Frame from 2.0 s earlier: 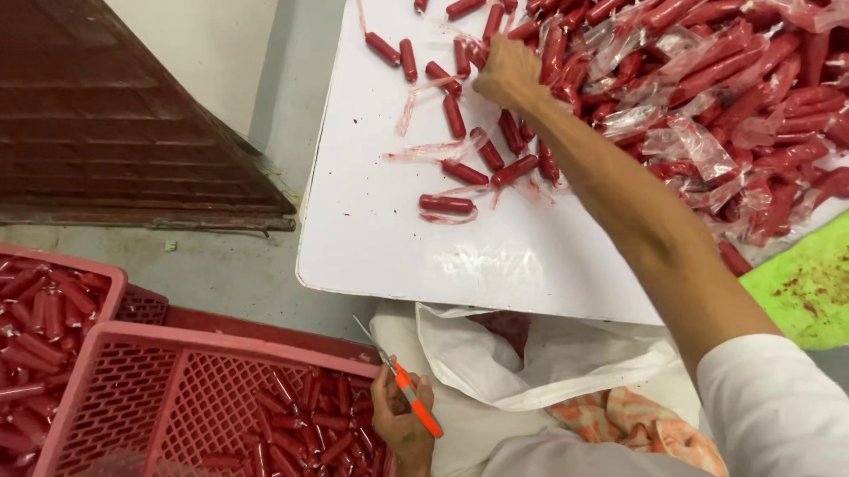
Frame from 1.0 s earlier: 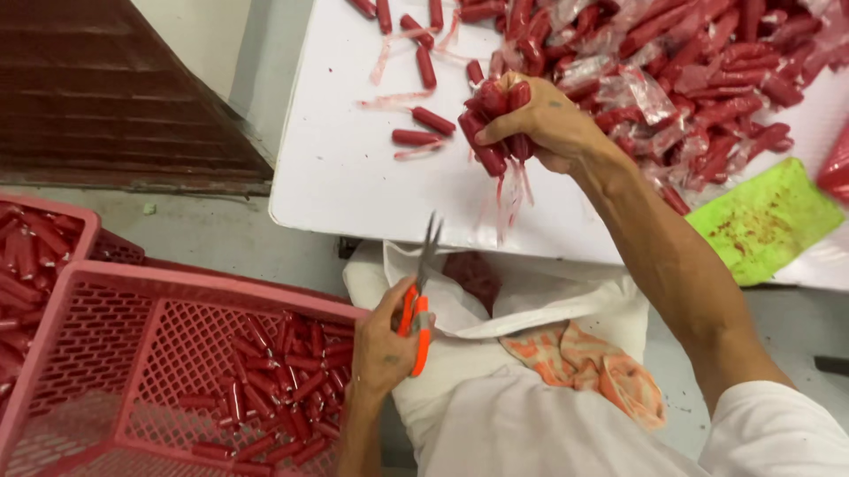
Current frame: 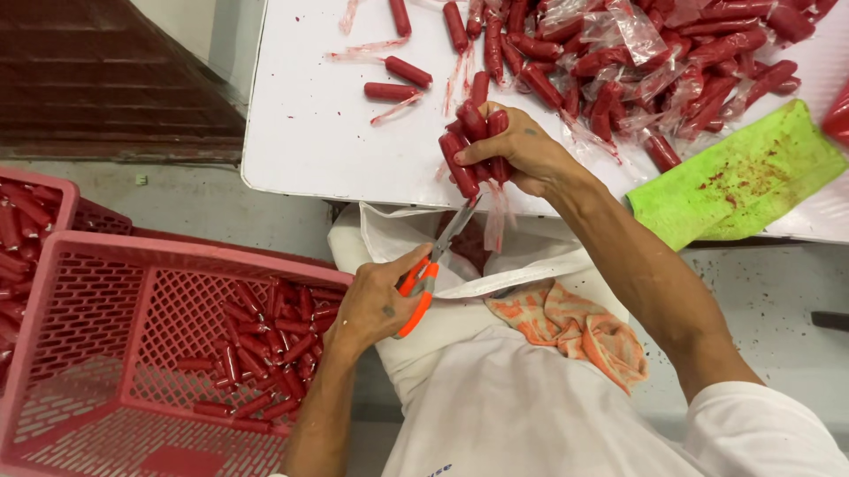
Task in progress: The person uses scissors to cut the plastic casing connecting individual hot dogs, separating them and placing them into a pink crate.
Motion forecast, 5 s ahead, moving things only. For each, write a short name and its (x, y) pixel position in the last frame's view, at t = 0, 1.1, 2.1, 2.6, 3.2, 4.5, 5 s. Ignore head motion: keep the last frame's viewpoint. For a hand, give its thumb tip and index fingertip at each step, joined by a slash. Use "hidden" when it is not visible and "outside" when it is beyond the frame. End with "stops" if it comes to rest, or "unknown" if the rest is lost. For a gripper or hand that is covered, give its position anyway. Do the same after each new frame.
orange-handled scissors: (430, 262) (440, 258) (441, 255) (437, 266) (435, 262) (462, 307) (460, 303)
bunch of red hot dogs: (475, 147) (468, 160) (472, 171) (495, 157) (474, 172) hidden hidden
bunch of red hot dogs: hidden hidden hidden hidden hidden (374, 86) (392, 47)
left hand: (422, 295)/(433, 251) (430, 283)/(444, 243) (429, 281)/(437, 246) (426, 295)/(434, 250) (427, 282)/(435, 249) (457, 318)/(465, 307) (457, 310)/(462, 306)
right hand: (457, 164)/(470, 135) (444, 172)/(459, 149) (446, 173)/(459, 159) (482, 148)/(478, 143) (458, 171)/(462, 159) (379, 73)/(366, 50) (402, 55)/(384, 51)

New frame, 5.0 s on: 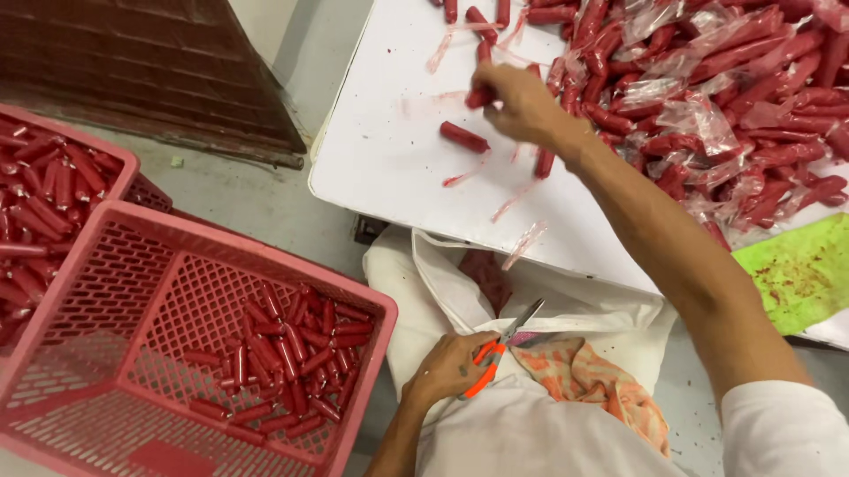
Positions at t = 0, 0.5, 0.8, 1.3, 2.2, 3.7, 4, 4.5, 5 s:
orange-handled scissors: (499, 346) (496, 345) (495, 339) (489, 327) (492, 333) (493, 340) (490, 337) stops
bunch of red hot dogs: (483, 95) (471, 146) (484, 72) (499, 86) (522, 98) (568, 288) (558, 291) (562, 298) (558, 306)
left hand: (496, 353)/(499, 350) (491, 352)/(485, 359) (491, 348)/(482, 354) (485, 338)/(483, 342) (485, 352)/(496, 345) (493, 365)/(499, 327) (490, 359)/(497, 322) stops
right hand: (490, 104)/(475, 97) (472, 129)/(476, 138) (483, 61)/(486, 55) (504, 71)/(492, 74) (528, 88)/(529, 83) (559, 314)/(548, 291) (550, 319)/(539, 296) (558, 326)/(548, 303) (557, 337)/(548, 317)

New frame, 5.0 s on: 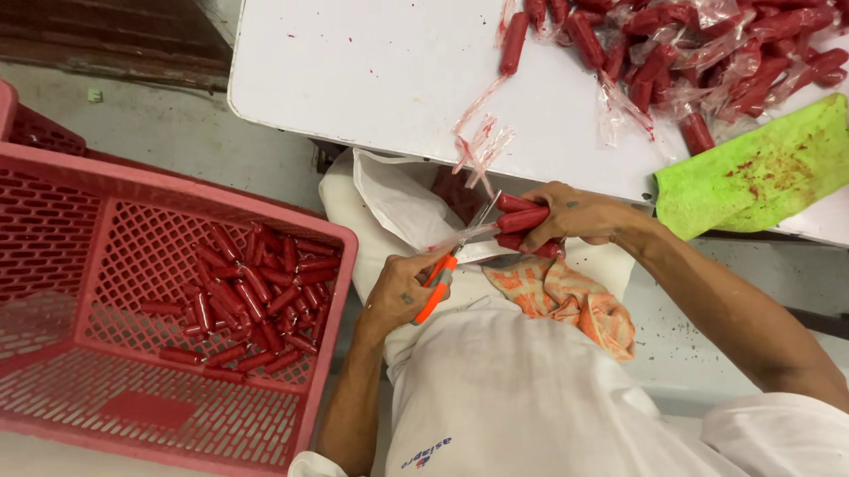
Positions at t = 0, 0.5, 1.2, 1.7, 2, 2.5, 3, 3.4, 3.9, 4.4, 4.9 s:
orange-handled scissors: (450, 261) (452, 277) (456, 275) (449, 291) (451, 303) (466, 283) (471, 279) (463, 279) (419, 290) (434, 269) (433, 269)
bunch of red hot dogs: (525, 223) (527, 215) (531, 223) (398, 234) (219, 311) hidden hidden hidden hidden hidden hidden
bunch of red hot dogs: hidden hidden hidden hidden hidden hidden (588, 22) outside (496, 143) (488, 173) (488, 171)
left hand: (448, 282)/(456, 250) (452, 303)/(458, 258) (459, 300)/(463, 264) (444, 321)/(457, 286) (455, 323)/(465, 300) (457, 311)/(481, 279) (458, 307)/(482, 279) (460, 303)/(474, 271) (416, 316)/(425, 280) (427, 298)/(439, 259) (422, 300)/(438, 259)
right hand: (524, 256)/(515, 235) (517, 238)/(512, 217) (522, 249)/(517, 227) (400, 277)/(384, 244) (265, 332)/(219, 288) (516, 45)/(525, 37) (600, 47)/(599, 30) (586, 24)/(586, 11) (484, 164)/(478, 127) (472, 192)/(473, 151) (477, 187)/(476, 148)

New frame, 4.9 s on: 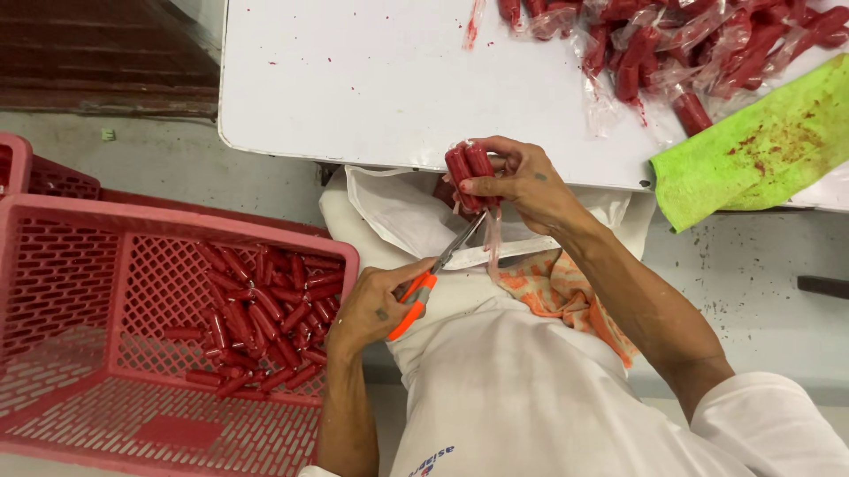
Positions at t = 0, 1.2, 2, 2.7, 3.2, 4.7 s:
orange-handled scissors: (430, 276) (423, 275) (403, 281) (449, 275) (453, 267) (451, 259)
bunch of red hot dogs: (471, 175) (513, 122) (440, 199) hidden hidden hidden
left hand: (422, 307)/(434, 265) (415, 290)/(426, 257) (405, 303)/(402, 286) (443, 290)/(451, 265) (446, 283)/(457, 264) (447, 271)/(451, 252)
right hand: (461, 193)/(457, 153) (503, 121)/(507, 87) (425, 197)/(416, 172) (390, 49)/(387, 28) outside outside

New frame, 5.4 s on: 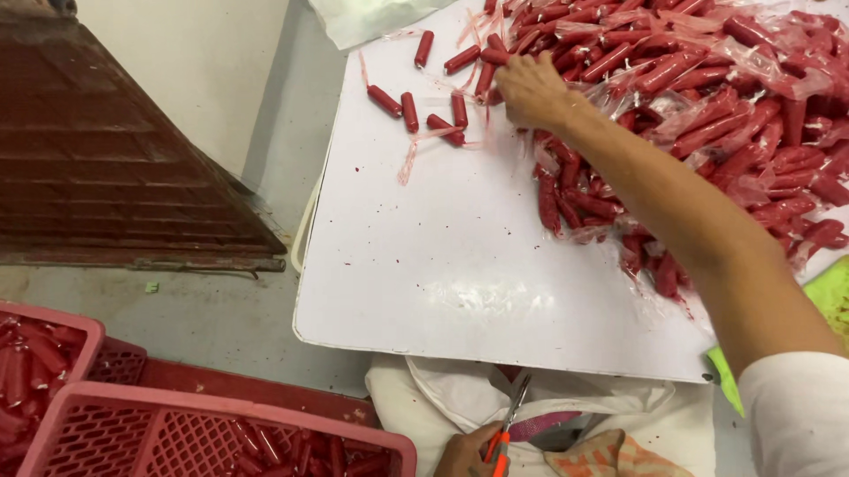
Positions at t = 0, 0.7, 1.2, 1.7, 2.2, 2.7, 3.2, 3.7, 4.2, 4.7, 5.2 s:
orange-handled scissors: (504, 435) (502, 432) (502, 439) (503, 448) (503, 458) (523, 471) (520, 474) (518, 473) (517, 463) (518, 462) (519, 454)
bunch of red hot dogs: (499, 95) (498, 103) (486, 89) (470, 117) (577, 348) (592, 402) (591, 403) (589, 399) (589, 408) (589, 413) (586, 416)
left hand: (498, 461)/(504, 425) (496, 442)/(503, 424) unknown
right hand: (510, 100)/(502, 100) (503, 99)/(502, 93) (485, 87)/(487, 82) (479, 142)/(469, 118) (574, 378)/(544, 336) (598, 441)/(560, 389) (599, 445)/(562, 395) (603, 433)/(569, 395) (603, 449)/(557, 401) (610, 447)/(552, 402) (607, 449)/(554, 408)

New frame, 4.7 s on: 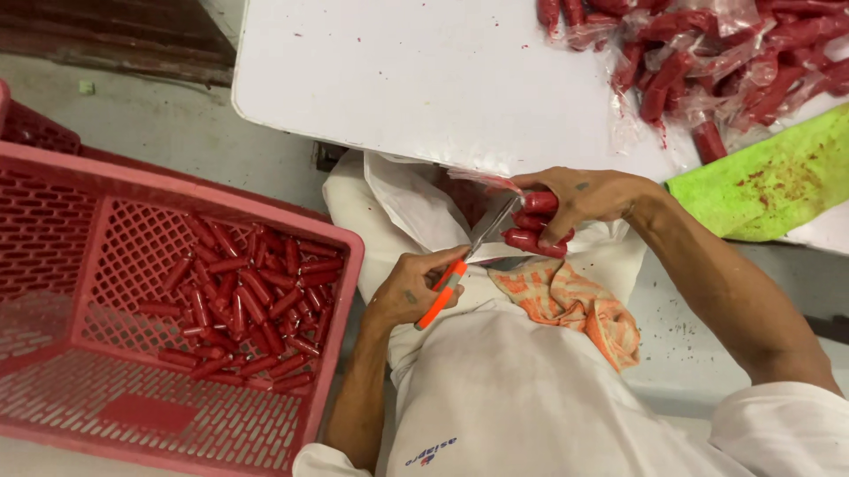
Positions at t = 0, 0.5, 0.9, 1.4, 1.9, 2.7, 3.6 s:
orange-handled scissors: (460, 266) (463, 260) (439, 272) (465, 267) (479, 272) (474, 276) (462, 277)
bunch of red hot dogs: (537, 223) (534, 229) (531, 167) (511, 163) (519, 160) (513, 151) hidden
left hand: (461, 288)/(470, 248) (460, 283)/(471, 244) (436, 300)/(445, 255) (455, 293)/(472, 244) (466, 296)/(481, 243) (463, 299)/(472, 265) (457, 287)/(466, 280)
right hand: (549, 250)/(505, 214) (546, 255)/(505, 223) (531, 180)/(496, 132) (516, 155)/(486, 120) (525, 150)/(500, 111) (515, 139)/(492, 108) (328, 76)/(316, 70)

